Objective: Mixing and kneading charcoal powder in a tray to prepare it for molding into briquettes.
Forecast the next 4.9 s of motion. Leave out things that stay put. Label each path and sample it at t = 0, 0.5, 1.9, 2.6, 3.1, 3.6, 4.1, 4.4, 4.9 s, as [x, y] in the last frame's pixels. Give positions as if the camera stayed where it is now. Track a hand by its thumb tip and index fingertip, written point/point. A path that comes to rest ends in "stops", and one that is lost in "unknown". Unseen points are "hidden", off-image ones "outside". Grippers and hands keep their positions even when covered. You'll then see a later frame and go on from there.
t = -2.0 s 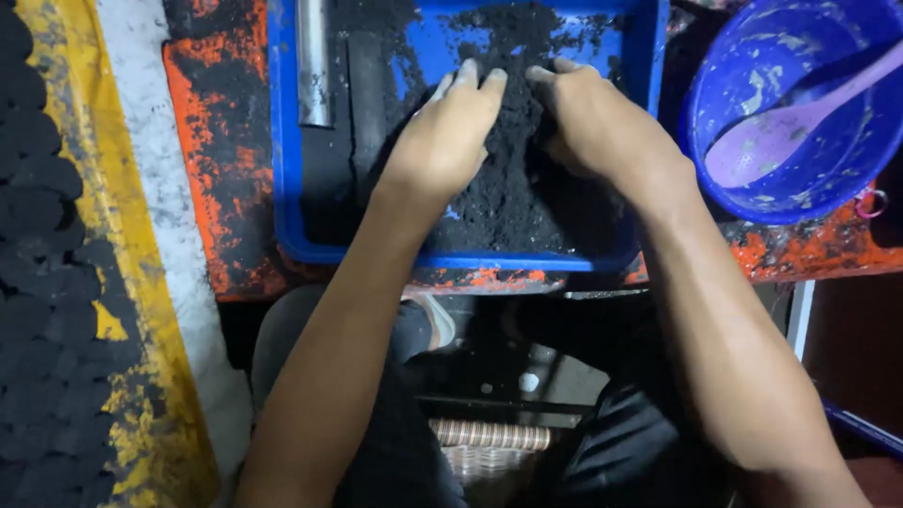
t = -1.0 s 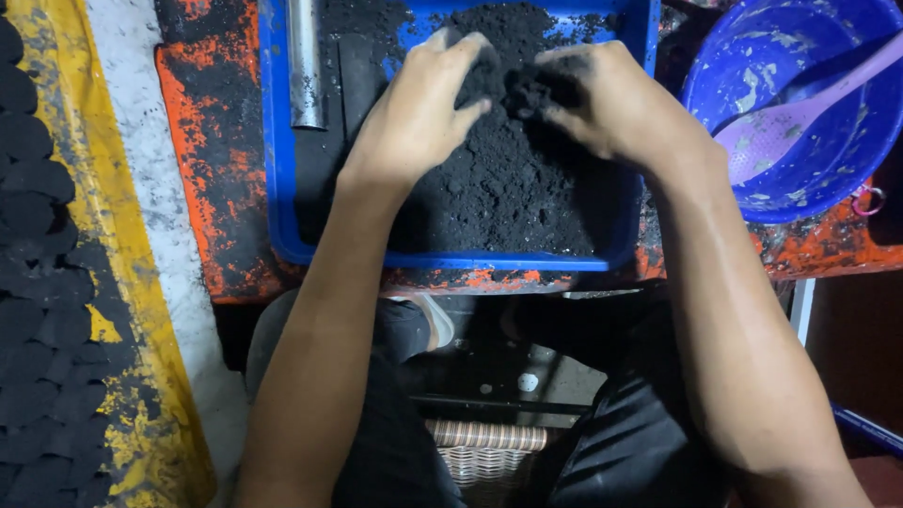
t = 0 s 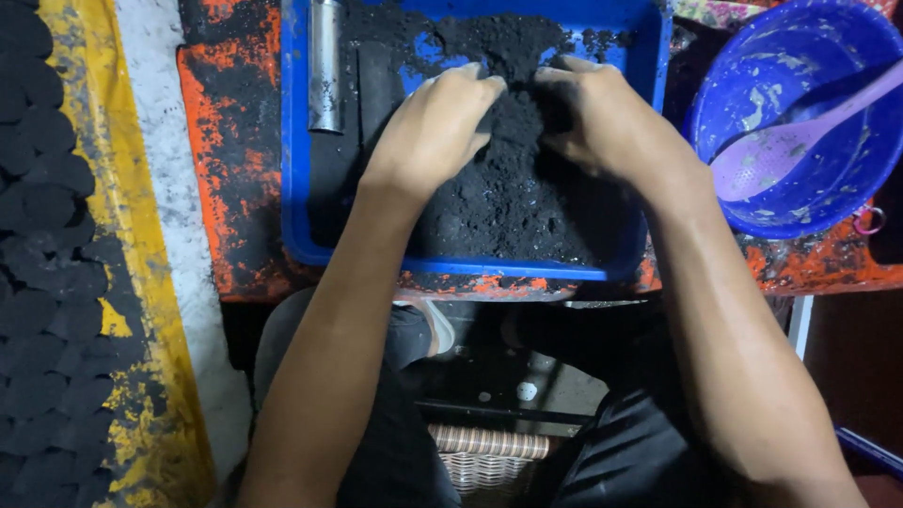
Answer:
black charcoal powder mixture: [514, 152] [515, 156] [500, 154] [514, 156] [522, 155] [516, 154] [518, 155] [508, 153] [473, 160]
left hand: [474, 138]/[491, 91] [509, 78]/[473, 82] [457, 93]/[491, 52] [502, 67]/[495, 35] [534, 52]/[490, 85] [503, 86]/[490, 37] [496, 69]/outside [484, 86]/[471, 67] [447, 71]/[448, 50]
right hand: [553, 141]/[524, 82] [561, 129]/[542, 86] [503, 164]/[501, 74] [549, 140]/[537, 70] [527, 93]/[535, 77] [541, 98]/[532, 77] [549, 92]/[555, 61] [533, 100]/[543, 35] [484, 96]/[472, 96]

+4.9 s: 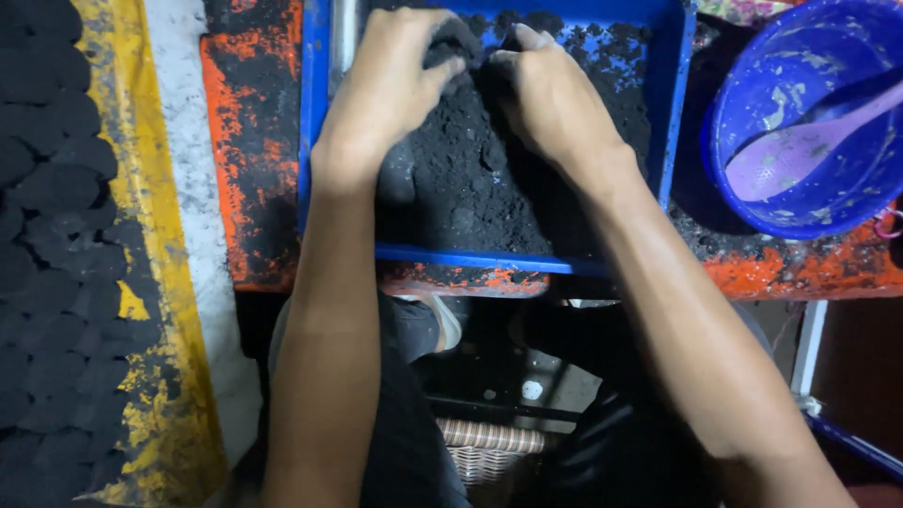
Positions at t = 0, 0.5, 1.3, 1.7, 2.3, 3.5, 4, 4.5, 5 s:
black charcoal powder mixture: [491, 152] [508, 157] [515, 156] [508, 152] [510, 158] [519, 157] [512, 158] [523, 154] [553, 152]
left hand: [469, 61]/[471, 40] [484, 80]/[452, 104] [521, 98]/[508, 68] [480, 135]/[487, 72] [515, 108]/[468, 91] [503, 87]/[491, 68] [508, 97]/[493, 60] [515, 115]/[503, 51] [519, 160]/[525, 104]
right hand: [504, 88]/[492, 88] [525, 55]/[572, 91] [539, 64]/[536, 51] [527, 191]/[534, 87] [553, 104]/[573, 119] [523, 93]/[531, 87] [542, 108]/[529, 103] [548, 172]/[568, 69] [599, 156]/[566, 124]

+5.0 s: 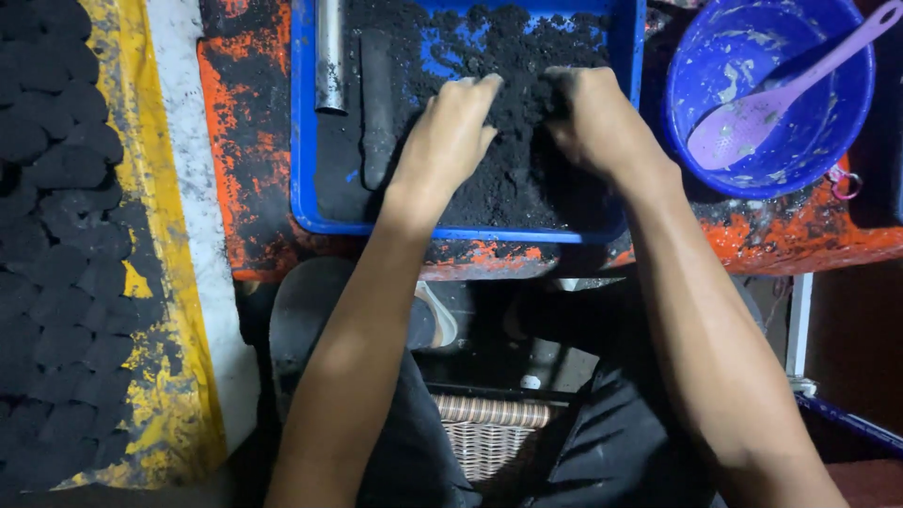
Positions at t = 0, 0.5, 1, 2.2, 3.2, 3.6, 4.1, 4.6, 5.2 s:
black charcoal powder mixture: [522, 124] [526, 123] [518, 115] [516, 119] [524, 122] [512, 122] [502, 118] [497, 113] [501, 108]
left hand: [492, 134]/[495, 82] [485, 152]/[473, 113] [495, 94]/[484, 51] [494, 96]/[489, 66] [487, 134]/[484, 95] [483, 140]/[482, 91] [478, 117]/[473, 71] [460, 117]/[467, 69] [457, 124]/[463, 86]
right hand: [563, 124]/[532, 97] [565, 160]/[593, 102] [534, 123]/[558, 48] [538, 117]/[548, 69] [567, 205]/[577, 191] [537, 140]/[536, 97] [493, 190]/[486, 138] [484, 184]/[478, 153] [471, 194]/[464, 162]

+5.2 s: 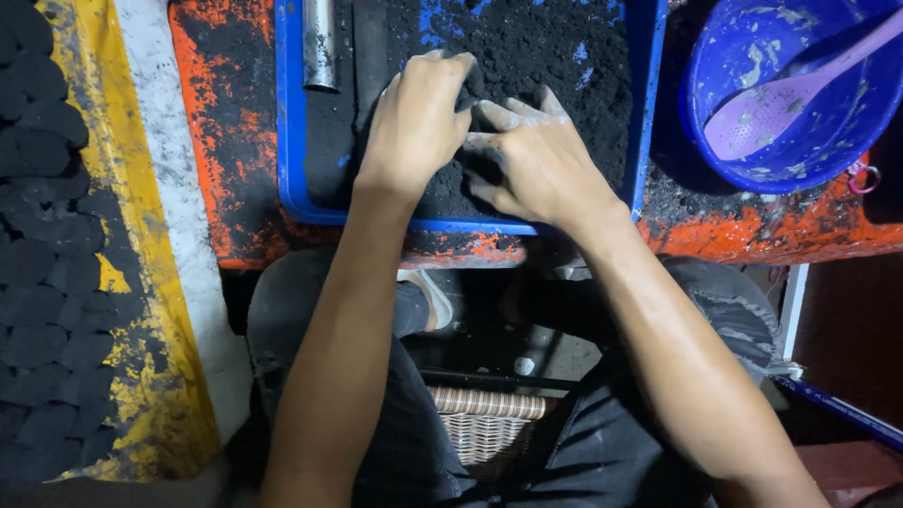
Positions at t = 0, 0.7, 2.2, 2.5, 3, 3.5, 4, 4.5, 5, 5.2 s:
black charcoal powder mixture: [508, 92] [508, 111] [499, 107] [505, 104] [502, 107] [507, 105] [496, 110] [512, 112] stops
left hand: [459, 108]/[467, 65] [480, 72]/[474, 30] [458, 92]/[446, 57] [463, 109]/[453, 74] [460, 172]/[464, 71] [459, 171]/[463, 68] [463, 163]/[463, 68] [497, 122]/[491, 104] [503, 68]/[455, 105] [494, 57]/[438, 106]
right hand: [473, 186]/[466, 151] [543, 87]/[547, 74] [494, 178]/[491, 127] [491, 168]/[480, 153] [559, 216]/[569, 207] [502, 212]/[492, 203] [519, 146]/[508, 152] [541, 103]/[537, 80] [549, 120]/[518, 72] [539, 68]/[547, 71]

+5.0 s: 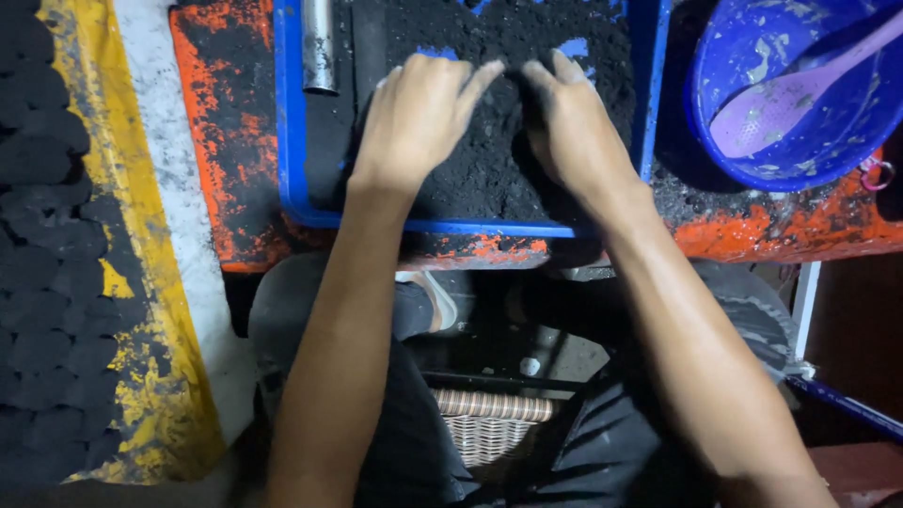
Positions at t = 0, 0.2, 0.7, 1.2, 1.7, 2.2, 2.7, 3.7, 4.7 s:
black charcoal powder mixture: [505, 113] [507, 115] [525, 114] [517, 114] [518, 111] [513, 112] [514, 113] [520, 100] [516, 105]
left hand: [500, 69]/[453, 107] [491, 57]/[435, 109] [515, 138]/[520, 68] [473, 96]/[479, 31] [486, 61]/[463, 36] [485, 75]/[466, 54] [487, 79]/[470, 48] [495, 41]/[476, 56] [505, 43]/[470, 91]
right hand: [549, 120]/[516, 73] [537, 68]/[546, 71] [570, 83]/[552, 64] [554, 50]/[550, 38] [560, 58]/[583, 84] [552, 61]/[594, 97] [542, 72]/[598, 95] [540, 83]/[520, 48] [523, 55]/[575, 92]

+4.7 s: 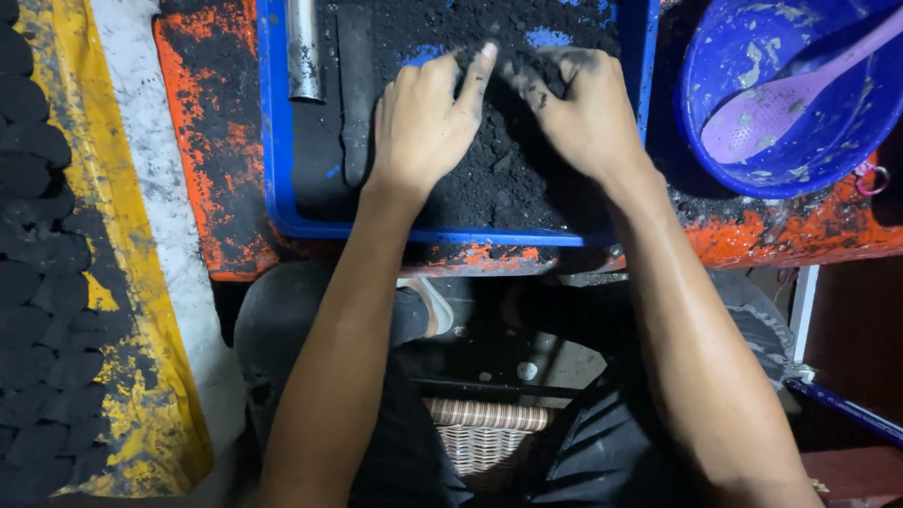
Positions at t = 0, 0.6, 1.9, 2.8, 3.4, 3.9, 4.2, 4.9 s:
left hand: [489, 54]/[457, 101] [495, 84]/[479, 44] [477, 76]/[470, 49] [461, 69]/[451, 49] [497, 58]/[494, 37] [496, 53]/[458, 106] [484, 72]/[469, 42] [474, 60]/[456, 56]
right hand: [507, 66]/[561, 103] [533, 87]/[522, 40] [565, 70]/[538, 32] [535, 70]/[545, 74] [504, 75]/[495, 54] [528, 69]/[524, 90] [547, 61]/[533, 64] [515, 62]/[520, 72]

